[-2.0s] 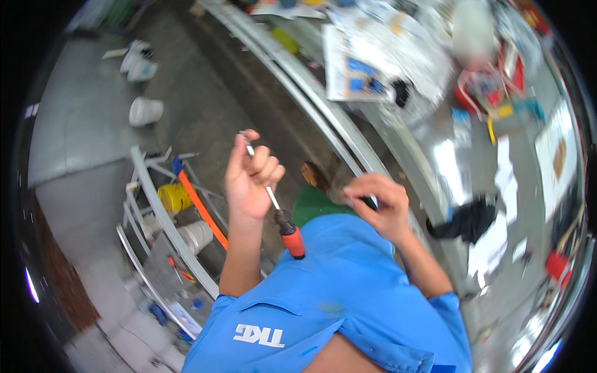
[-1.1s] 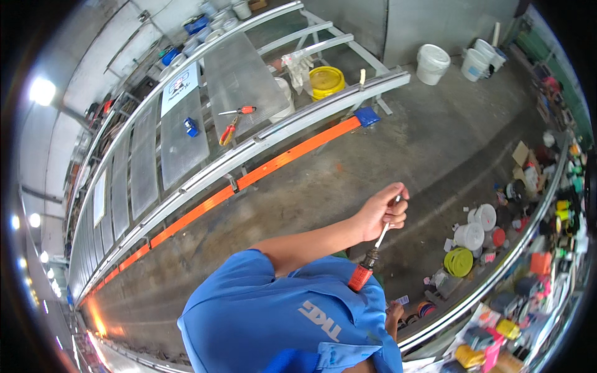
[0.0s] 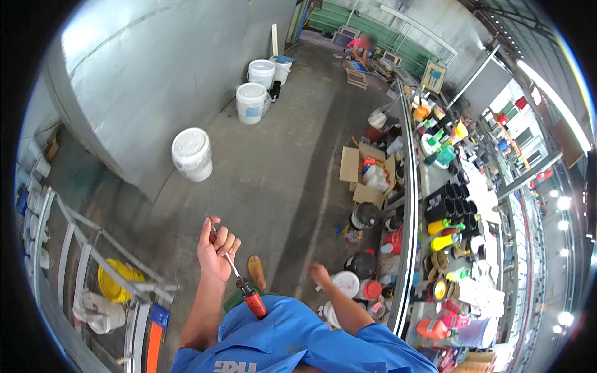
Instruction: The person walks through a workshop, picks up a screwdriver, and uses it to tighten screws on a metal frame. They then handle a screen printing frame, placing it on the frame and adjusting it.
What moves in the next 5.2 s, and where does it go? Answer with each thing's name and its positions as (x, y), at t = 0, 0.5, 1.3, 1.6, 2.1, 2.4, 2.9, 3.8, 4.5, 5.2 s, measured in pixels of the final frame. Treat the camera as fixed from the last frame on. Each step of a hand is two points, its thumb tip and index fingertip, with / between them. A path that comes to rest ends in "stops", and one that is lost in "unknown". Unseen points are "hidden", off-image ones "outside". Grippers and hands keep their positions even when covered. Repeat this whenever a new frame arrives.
red-handled screwdriver: (240, 280) (293, 142) (310, 66) (317, 52) hidden hidden hidden hidden hidden hidden
left hand: (206, 220)/(217, 221) (296, 108)/(301, 110) (303, 52)/(307, 51) (316, 38)/(319, 40) (299, 83)/(298, 86) (299, 75)/(298, 78) (364, 64)/(362, 66) (394, 87)/(392, 88) (439, 112)/(437, 112) (463, 142)/(462, 142)
right hand: (312, 268)/(307, 267) (319, 276)/(318, 277) (331, 146)/(331, 149) (324, 151)/(325, 156) (358, 103)/(357, 105) (367, 91)/(366, 91) (371, 103)/(370, 104) (415, 108)/(415, 108) (423, 125)/(422, 125) (461, 148)/(462, 150)

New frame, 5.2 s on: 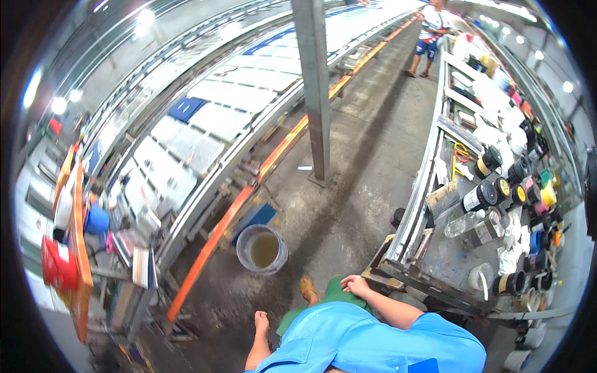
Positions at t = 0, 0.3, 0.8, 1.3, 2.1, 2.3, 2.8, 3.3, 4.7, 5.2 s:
left hand: (267, 310)/(267, 311) (267, 245)/(268, 247) (314, 178)/(314, 185) (344, 150)/(345, 154) (417, 90)/(415, 94) (432, 76)/(431, 80) (402, 67)/(402, 71) (396, 45)/(397, 48) (414, 32)/(413, 35) (412, 37)/(411, 39)
right hand: (351, 284)/(344, 281) (358, 241)/(353, 237) (386, 190)/(383, 184) (398, 124)/(396, 123) (444, 84)/(443, 83) (451, 81)/(450, 79) (447, 62)/(447, 62) (442, 54)/(441, 53) (436, 52)/(435, 53) (436, 34)/(435, 35)

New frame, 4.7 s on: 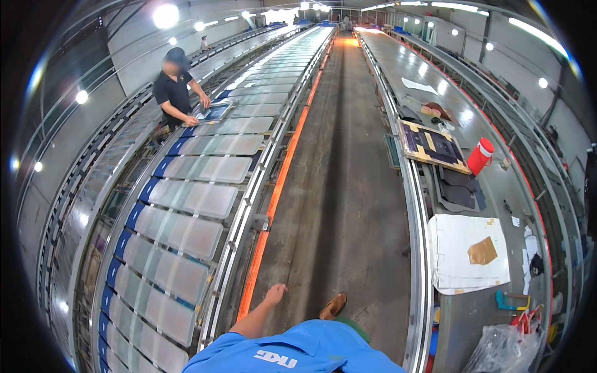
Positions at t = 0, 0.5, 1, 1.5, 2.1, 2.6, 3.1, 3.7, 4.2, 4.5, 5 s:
red-handled screwdriver: hidden hidden hidden (336, 106) (351, 82) (377, 85) (394, 93) stops
left hand: (282, 287)/(283, 290) (284, 270)/(285, 277) (303, 167)/(302, 172) (335, 99)/(338, 103) (341, 77)/(345, 78) (374, 78)/(376, 81) (394, 95)/(395, 97) (393, 94)/(394, 95) (392, 91)/(391, 94) (390, 90)/(391, 92) (389, 87)/(388, 88)
right hand: (365, 338)/(362, 337) (366, 213)/(362, 211) (368, 202)/(367, 199) (354, 127)/(352, 129) (352, 86)/(351, 91) (376, 90)/(375, 95) (391, 96)/(393, 101) (395, 99)/(398, 101) (391, 91)/(397, 93) (390, 87)/(397, 86) (398, 94)/(404, 96)

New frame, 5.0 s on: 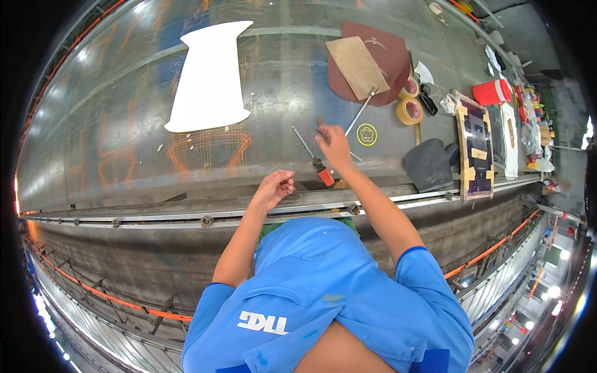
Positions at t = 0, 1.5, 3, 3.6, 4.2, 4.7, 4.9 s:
flat rusty metal strip: (321, 126) (325, 191) (352, 227) (402, 254) (419, 259) stops
small cylindrical metal nut: hidden (288, 172) (328, 217) hidden hidden hidden hidden
left hand: (287, 174)/(290, 175) (279, 172)/(290, 166) (323, 216)/(327, 218) (388, 252)/(388, 245) (398, 263)/(404, 260) (401, 249)/(409, 245) (403, 250)/(411, 248)
right hand: (313, 146)/(319, 129) (322, 189)/(321, 179) (355, 231)/(352, 228) (401, 257)/(395, 253) (421, 261)/(414, 258) (417, 260)/(420, 256) (417, 259)/(419, 256)

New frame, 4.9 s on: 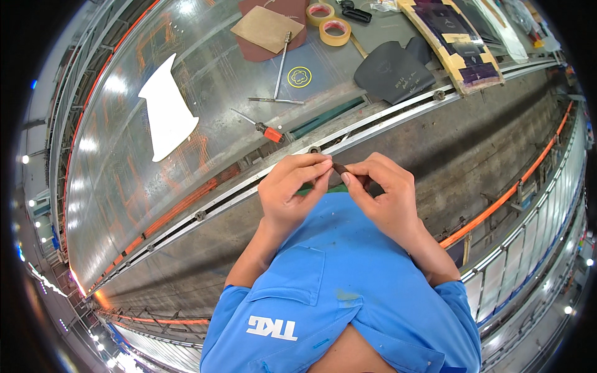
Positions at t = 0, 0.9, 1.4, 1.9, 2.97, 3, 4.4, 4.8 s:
flat rusty metal strip: (343, 173) (342, 172) (333, 180) (332, 188) (326, 173) (326, 173) (359, 182) (344, 197)
small cylindrical metal nut: hidden (312, 155) (310, 159) (309, 161) (315, 168) (315, 168) hidden (295, 168)
left hand: (326, 173)/(327, 164) (296, 148)/(310, 160) (295, 151)/(313, 161) (297, 154)/(313, 164) (306, 163)/(312, 172) (307, 165)/(312, 173) (312, 192)/(307, 190) (282, 167)/(295, 163)
right hand: (351, 177)/(351, 172) (344, 175)/(346, 170) (338, 178)/(341, 171) (343, 185)/(345, 182) (342, 182)/(340, 175) (343, 184)/(341, 177) (363, 181)/(365, 189) (337, 182)/(336, 184)

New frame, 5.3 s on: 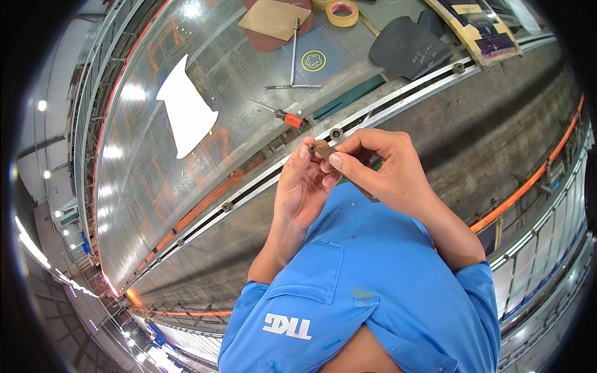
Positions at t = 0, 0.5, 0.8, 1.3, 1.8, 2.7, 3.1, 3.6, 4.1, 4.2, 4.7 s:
flat rusty metal strip: (346, 171) (355, 179) (355, 175) (345, 164) (345, 155) (351, 173) (369, 174) (319, 148) (314, 150) (314, 149) (327, 153)
small cylindrical metal nut: (312, 149) (319, 154) (319, 154) (307, 147) (312, 147) (313, 154) (301, 149) (286, 144) (290, 143) (292, 142) hidden
left hand: (298, 148)/(310, 140) (309, 155)/(316, 148) (308, 153)/(319, 148) (288, 142)/(312, 142) (295, 143)/(313, 143) (302, 153)/(314, 148) (302, 155)/(296, 154) (269, 141)/(287, 148) (277, 141)/(287, 146) (277, 141)/(287, 146) (296, 149)/(298, 156)
right hand: (340, 160)/(340, 162) (342, 162)/(346, 169) (343, 159)/(341, 166) (339, 155)/(335, 155) (339, 158)/(339, 154) (343, 155)/(339, 161) (357, 154)/(359, 164) (320, 154)/(325, 146) (318, 158)/(322, 148) (320, 157)/(323, 148) (331, 159)/(335, 155)

